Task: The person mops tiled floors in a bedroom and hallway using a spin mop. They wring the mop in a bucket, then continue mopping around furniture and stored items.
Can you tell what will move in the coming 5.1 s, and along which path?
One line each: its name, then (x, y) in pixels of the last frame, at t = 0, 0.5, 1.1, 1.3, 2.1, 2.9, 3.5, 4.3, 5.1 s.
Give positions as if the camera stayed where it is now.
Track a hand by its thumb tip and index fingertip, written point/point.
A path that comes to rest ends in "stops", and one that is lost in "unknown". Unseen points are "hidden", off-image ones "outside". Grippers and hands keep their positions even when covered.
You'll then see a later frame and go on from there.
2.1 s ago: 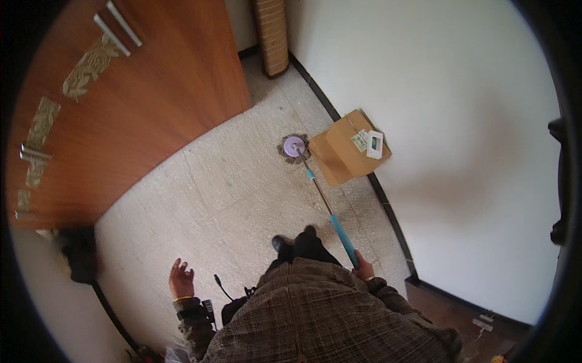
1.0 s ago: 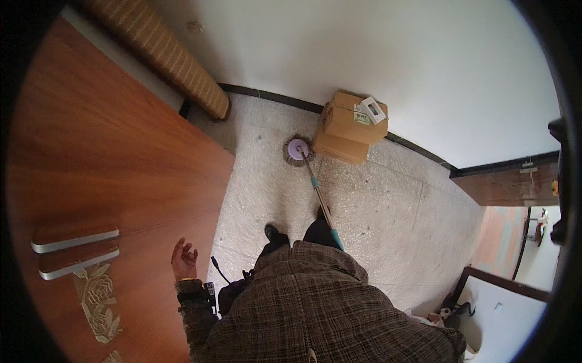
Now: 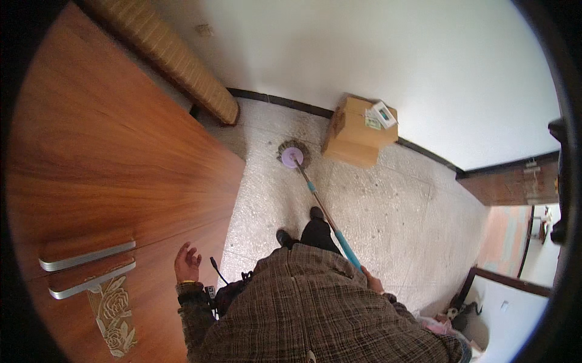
spin mop with blue handle and purple head: (323, 208) (302, 135) (312, 146) (290, 128) (284, 147) (231, 129) (310, 159) (310, 203) (296, 162)
left hand: (184, 248)/(187, 243) (213, 246)/(216, 241) (239, 279)/(239, 274) (245, 283)/(244, 278) (244, 289)/(244, 283) (252, 294)/(251, 290) (257, 284)/(258, 278) (263, 311)/(261, 302) (327, 135)/(332, 138)
right hand: (358, 280)/(363, 261) (345, 181)/(341, 165) (375, 192)/(369, 175) (344, 168)/(337, 151) (358, 177)/(345, 160) (284, 141)/(272, 130) (409, 176)/(391, 161) (404, 210)/(382, 193) (379, 122)/(357, 113)

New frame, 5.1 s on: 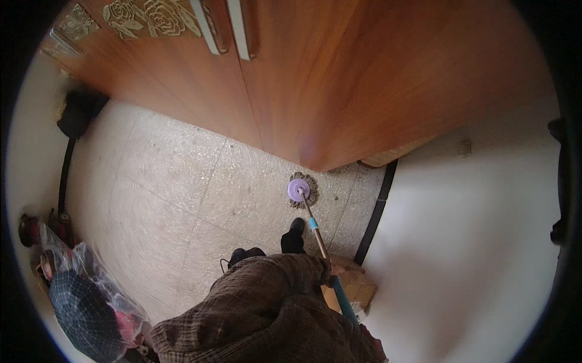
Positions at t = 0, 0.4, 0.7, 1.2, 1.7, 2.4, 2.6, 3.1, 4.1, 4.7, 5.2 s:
spin mop with blue handle and purple head: (321, 245) (336, 234) (312, 215) (228, 168) (183, 133) (135, 116) (129, 116) (114, 108) (90, 106) (107, 139) (81, 121)
left hand: (343, 273)/(340, 275) (357, 257)/(354, 263) (345, 239)/(344, 243) (198, 176)/(200, 168) (131, 261)/(138, 259) (129, 272)/(132, 270) (105, 263)/(110, 264) (96, 241)/(100, 242) (81, 241)/(86, 242) (78, 239)/(82, 239) (77, 239)/(81, 240)
right hand: (353, 339)/(364, 319) (381, 318)/(386, 297) (376, 301)/(375, 281) (303, 231)/(296, 207) (246, 158)/(236, 142) (168, 123)/(165, 114) (158, 122)/(155, 112) (138, 110)/(135, 104) (104, 106)/(104, 103) (121, 144)/(119, 133) (94, 116)/(92, 114)

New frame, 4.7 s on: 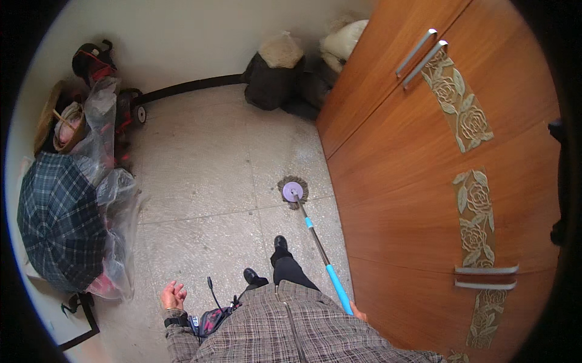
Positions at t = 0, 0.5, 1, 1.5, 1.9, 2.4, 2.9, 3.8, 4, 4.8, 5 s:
spin mop with blue handle and purple head: (318, 243) (305, 144) (291, 158) (280, 235) (265, 153) (256, 112) (256, 116) (258, 123) (252, 159) (241, 112) (239, 91)
left hand: (170, 284)/(173, 281) (174, 294)/(176, 293) (161, 289)/(163, 285) (149, 288)/(150, 284) (147, 285)/(149, 282) (136, 268)/(139, 265) (130, 241)/(132, 238) (123, 208)/(126, 208) (120, 209)/(123, 208) (121, 219)/(123, 218) (118, 224)/(120, 225)
right hand: (347, 316)/(352, 299) (334, 194)/(331, 179) (317, 216)/(317, 200) (322, 310)/(326, 290) (302, 213)/(302, 194) (286, 151)/(285, 136) unknown

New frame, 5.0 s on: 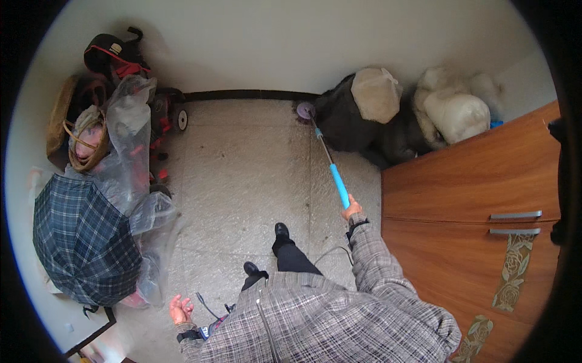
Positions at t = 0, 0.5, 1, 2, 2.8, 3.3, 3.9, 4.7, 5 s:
spin mop with blue handle and purple head: (326, 151) (321, 220) (321, 212) (302, 244) (291, 145) (294, 219) (305, 179) (316, 117) (312, 116)
left hand: (177, 299)/(177, 296) (171, 295)/(173, 291) (171, 290)/(173, 287) (166, 294)/(168, 291) (168, 301)/(169, 298) (161, 295)/(162, 291) (145, 226)/(149, 221) (322, 142)/(324, 145) (312, 148)/(312, 150)
right hand: (345, 210)/(350, 193) (338, 300)/(346, 282) (331, 291)/(342, 273) (328, 324)/(333, 306) (319, 209)/(322, 190) (314, 300)/(323, 281) (323, 260)/(331, 242) (345, 187)/(352, 168) (343, 166)/(350, 150)

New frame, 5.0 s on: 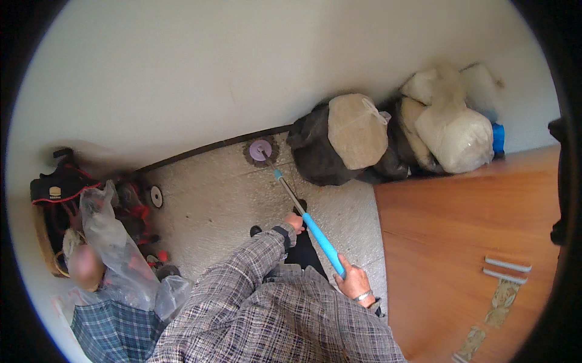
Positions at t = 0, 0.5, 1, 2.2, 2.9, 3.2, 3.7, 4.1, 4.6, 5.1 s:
spin mop with blue handle and purple head: (291, 194) (316, 184) (324, 180) (186, 183) (277, 179) (302, 178) (253, 181) (200, 187) (257, 196) (310, 213)
left hand: (300, 218)/(300, 217) (330, 213)/(326, 213) (346, 206)/(345, 209) (210, 188)/(213, 192) (318, 198)/(313, 198) (337, 193)/(334, 201) (290, 190)/(290, 198) (237, 195)/(234, 194) (294, 219)/(287, 208) (343, 224)/(343, 230)
right hand: (338, 277)/(342, 254) (385, 255)/(388, 232) (390, 254)/(391, 232) (249, 207)/(236, 187) (365, 226)/(359, 203) (378, 234)/(373, 211) (332, 224)/(322, 202) (270, 214)/(252, 196) (346, 239)/(332, 219) (397, 279)/(390, 257)

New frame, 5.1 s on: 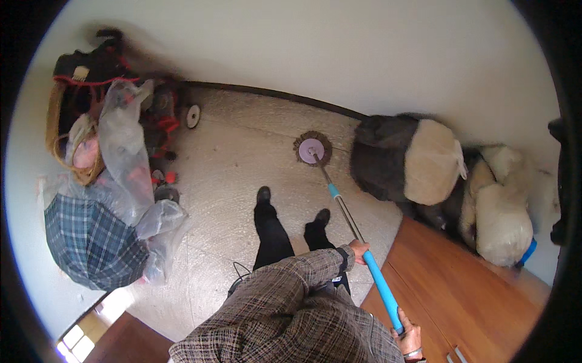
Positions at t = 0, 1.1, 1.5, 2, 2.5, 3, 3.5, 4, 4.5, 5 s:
spin mop with blue handle and purple head: (349, 219) (295, 244) (312, 279) (205, 209) (194, 207) (290, 298) (249, 278) (181, 233) (248, 295) (289, 330)
left hand: (369, 244)/(365, 250) (316, 263)/(314, 263) (328, 292)/(324, 299) (236, 222)/(236, 224) (229, 221)/(230, 225) (313, 316)/(309, 317) (276, 297)/(275, 296) (207, 235)/(208, 238) (270, 302)/(269, 302) (294, 342)/(289, 340)
right hand: (393, 330)/(401, 308) (319, 345)/(326, 329) outside/(325, 357) (248, 301)/(244, 280) (241, 283)/(234, 266) outside outside/(267, 352) (217, 300)/(208, 288) (276, 362)/(274, 354) outside

